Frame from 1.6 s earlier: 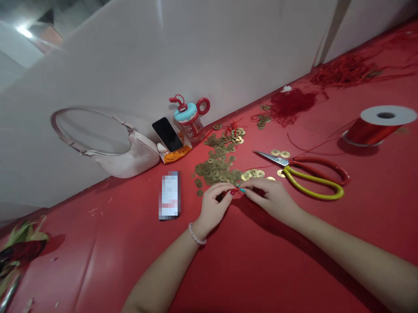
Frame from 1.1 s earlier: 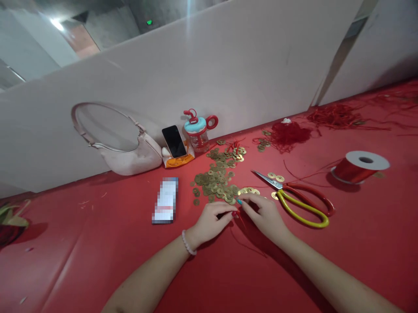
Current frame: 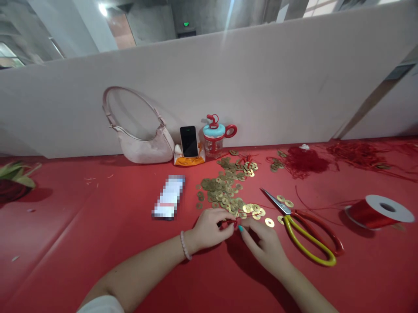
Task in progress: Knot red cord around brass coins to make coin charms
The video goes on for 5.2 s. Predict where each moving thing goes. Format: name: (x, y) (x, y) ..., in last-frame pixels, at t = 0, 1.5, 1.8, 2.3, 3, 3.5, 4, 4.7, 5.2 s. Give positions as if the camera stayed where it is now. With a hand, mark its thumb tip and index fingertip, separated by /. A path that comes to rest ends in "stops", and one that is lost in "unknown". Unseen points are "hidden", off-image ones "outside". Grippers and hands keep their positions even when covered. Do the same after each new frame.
left hand: (231, 225)/(237, 224) (232, 222)/(240, 222) (232, 221)/(239, 219) (231, 221)/(239, 220) (234, 227)/(241, 227) (232, 217)/(238, 217) (229, 213)/(234, 212) (231, 214)/(236, 214) (232, 218)/(238, 217)
right hand: (242, 228)/(240, 233) (246, 219)/(240, 219) (243, 221)/(239, 220) (242, 222)/(238, 224) (243, 220)/(238, 221) (233, 235)/(230, 237) (243, 224)/(241, 221) (234, 229)/(239, 243) (237, 225)/(237, 229)

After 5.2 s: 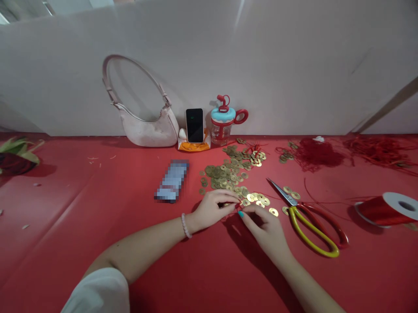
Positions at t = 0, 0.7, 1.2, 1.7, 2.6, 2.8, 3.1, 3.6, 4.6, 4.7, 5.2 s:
brass coin charm with red cord: (238, 206) (238, 206) (239, 206) (244, 210) (240, 205) (238, 203) (237, 201) (236, 200) (241, 211) (242, 213) (243, 217)
left hand: (237, 205)/(243, 204) (237, 205)/(243, 204) (239, 207)/(244, 207) (241, 214)/(246, 217) (240, 208)/(243, 208) (238, 206)/(242, 204) (236, 203)/(241, 201) (236, 201)/(241, 202) (239, 212)/(245, 213) (241, 215)/(246, 217) (242, 223)/(245, 223)
right hand: (242, 212)/(241, 216) (237, 217)/(234, 224) (243, 211)/(241, 212) (254, 206)/(251, 205) (247, 211)/(247, 197) (245, 215)/(242, 202) (251, 219)/(241, 204) (253, 222)/(238, 203) (250, 211)/(246, 210) (251, 211)/(246, 210) (251, 209)/(249, 207)

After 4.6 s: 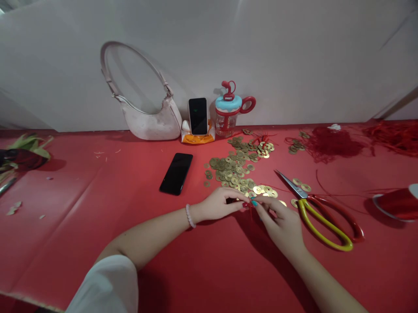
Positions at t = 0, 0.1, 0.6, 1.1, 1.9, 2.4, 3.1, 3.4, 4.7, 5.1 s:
brass coin charm with red cord: (247, 203) (248, 205) (250, 210) (243, 203) (243, 198) (243, 200) (243, 200) (243, 199) (242, 193) (243, 197)
left hand: (246, 205)/(252, 206) (247, 207)/(253, 209) (248, 215)/(252, 215) (241, 204)/(247, 202) (241, 200)/(247, 199) (244, 202)/(248, 201) (244, 201)/(249, 200) (243, 202)/(248, 201) (240, 193)/(245, 192) (243, 196)/(248, 197)
right hand: (257, 204)/(252, 202) (258, 203)/(253, 202) (258, 202)/(255, 199) (253, 208)/(249, 209) (256, 206)/(248, 203) (252, 201)/(251, 202) (253, 203)/(252, 201) (253, 204)/(249, 202) (256, 203)/(252, 204) (246, 207)/(248, 215)

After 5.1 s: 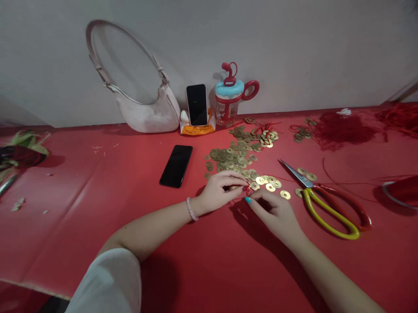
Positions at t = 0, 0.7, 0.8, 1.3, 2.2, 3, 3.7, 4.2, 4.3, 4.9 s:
brass coin charm with red cord: (245, 188) (247, 189) (247, 189) (247, 189) (247, 189) (253, 204) (248, 188) (246, 185) stops
left hand: (245, 187)/(250, 188) (245, 188)/(251, 189) (245, 189)/(251, 189) (245, 189)/(251, 189) (245, 190)/(252, 190) (251, 208)/(256, 212) (245, 189)/(252, 190) (242, 186)/(249, 184) stops
right hand: (249, 198)/(250, 206) (248, 198)/(246, 201) (248, 198)/(246, 201) (251, 196)/(247, 198) (251, 198)/(254, 189) (267, 188)/(267, 187) (255, 194)/(254, 183) (257, 198)/(249, 191) (257, 198)/(248, 190) (258, 201)/(245, 188)

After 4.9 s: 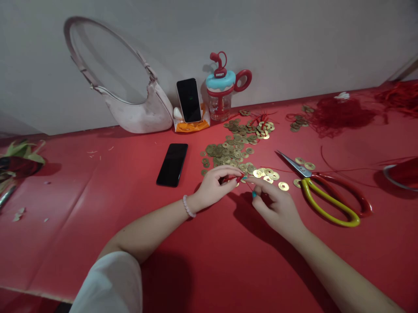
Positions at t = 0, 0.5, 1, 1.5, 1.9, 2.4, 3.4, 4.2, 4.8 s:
brass coin charm with red cord: (241, 179) (243, 178) (241, 176) (242, 180) (246, 185) (246, 186) (236, 177) (243, 183) (242, 183)
left hand: (238, 180)/(244, 178) (238, 179)/(245, 179) (239, 179)/(245, 178) (239, 181)/(246, 178) (243, 186)/(250, 185) (243, 191)/(249, 189) (234, 178)/(237, 174) (241, 186)/(248, 184) (241, 185)/(249, 182)
right hand: (256, 195)/(242, 182) (253, 181)/(244, 175) (247, 177)/(243, 176) (248, 177)/(246, 179) (251, 176)/(248, 177) (251, 175)/(248, 176) (254, 180)/(249, 178) (254, 184)/(247, 183) (251, 184)/(249, 185)

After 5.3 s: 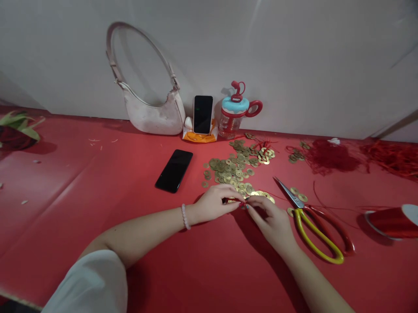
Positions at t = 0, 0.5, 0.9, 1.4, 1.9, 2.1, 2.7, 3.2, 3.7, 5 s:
brass coin charm with red cord: (240, 202) (246, 209) (246, 206) (241, 197) (240, 199) (240, 201) (239, 201) (248, 209) (248, 209) (241, 197)
left hand: (240, 203)/(247, 202) (243, 214)/(249, 214) (245, 211)/(250, 212) (241, 197)/(245, 196) (240, 198)/(244, 197) (241, 201)/(246, 201) (241, 202)/(246, 202) (245, 212)/(250, 216) (245, 212)/(251, 214) (238, 197)/(244, 197)
right hand: (249, 205)/(246, 203) (255, 207)/(251, 206) (247, 206)/(245, 210) (251, 208)/(247, 206) (239, 209)/(238, 212) (240, 208)/(240, 212) (246, 206)/(245, 201) (258, 200)/(258, 199) (251, 200)/(250, 198) (250, 211)/(244, 199)

